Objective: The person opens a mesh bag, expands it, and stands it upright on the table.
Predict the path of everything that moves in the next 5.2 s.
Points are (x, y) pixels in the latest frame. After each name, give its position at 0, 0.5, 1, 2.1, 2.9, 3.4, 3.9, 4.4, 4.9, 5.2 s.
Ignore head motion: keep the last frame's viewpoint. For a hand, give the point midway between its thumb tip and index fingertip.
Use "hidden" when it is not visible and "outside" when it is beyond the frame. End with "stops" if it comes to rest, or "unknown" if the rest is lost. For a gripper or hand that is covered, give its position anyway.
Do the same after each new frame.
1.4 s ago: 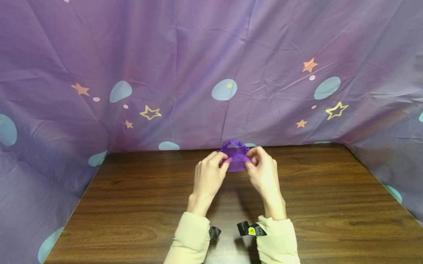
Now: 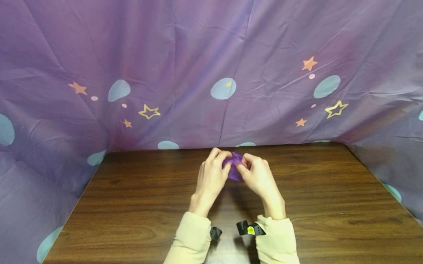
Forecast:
purple mesh drawstring bag: (234, 166) (237, 159) (235, 163) (235, 160) (239, 154) (236, 157) (236, 162) (235, 166) (233, 161) (232, 160)
left hand: (237, 158) (238, 152) (236, 153) (236, 163) (239, 171) (235, 172) (238, 164) (234, 163) (227, 158) (228, 158)
right hand: (247, 166) (254, 162) (247, 160) (249, 156) (257, 157) (246, 153) (249, 158) (246, 157) (249, 159) (248, 161)

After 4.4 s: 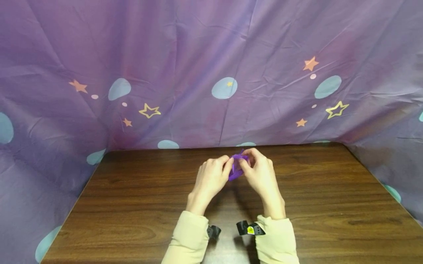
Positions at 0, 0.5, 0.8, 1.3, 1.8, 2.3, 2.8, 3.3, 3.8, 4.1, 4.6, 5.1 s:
purple mesh drawstring bag: (236, 166) (233, 160) (232, 160) (234, 164) (233, 170) (230, 164) (232, 160) (233, 156) (238, 146) (228, 149) (224, 155) (220, 155)
left hand: (235, 163) (228, 158) (228, 158) (234, 158) (233, 157) (230, 152) (239, 175) (231, 170) (228, 161) (224, 150) (216, 149) (212, 147)
right hand: (246, 157) (249, 159) (249, 161) (247, 164) (248, 165) (244, 165) (247, 161) (245, 167) (246, 160) (237, 162) (235, 168) (238, 159)

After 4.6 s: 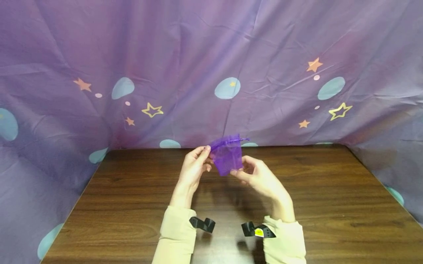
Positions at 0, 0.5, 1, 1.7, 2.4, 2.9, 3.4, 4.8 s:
purple mesh drawstring bag: (227, 155) (222, 156) (227, 158) (229, 164) (226, 175) (227, 177) (228, 179) (230, 184)
left hand: (218, 149) (214, 147) (218, 145) (229, 160) (225, 166) (227, 162) (233, 164) (234, 170)
right hand: (237, 168) (241, 159) (241, 158) (239, 163) (237, 169) (240, 162) (239, 167) (237, 170)

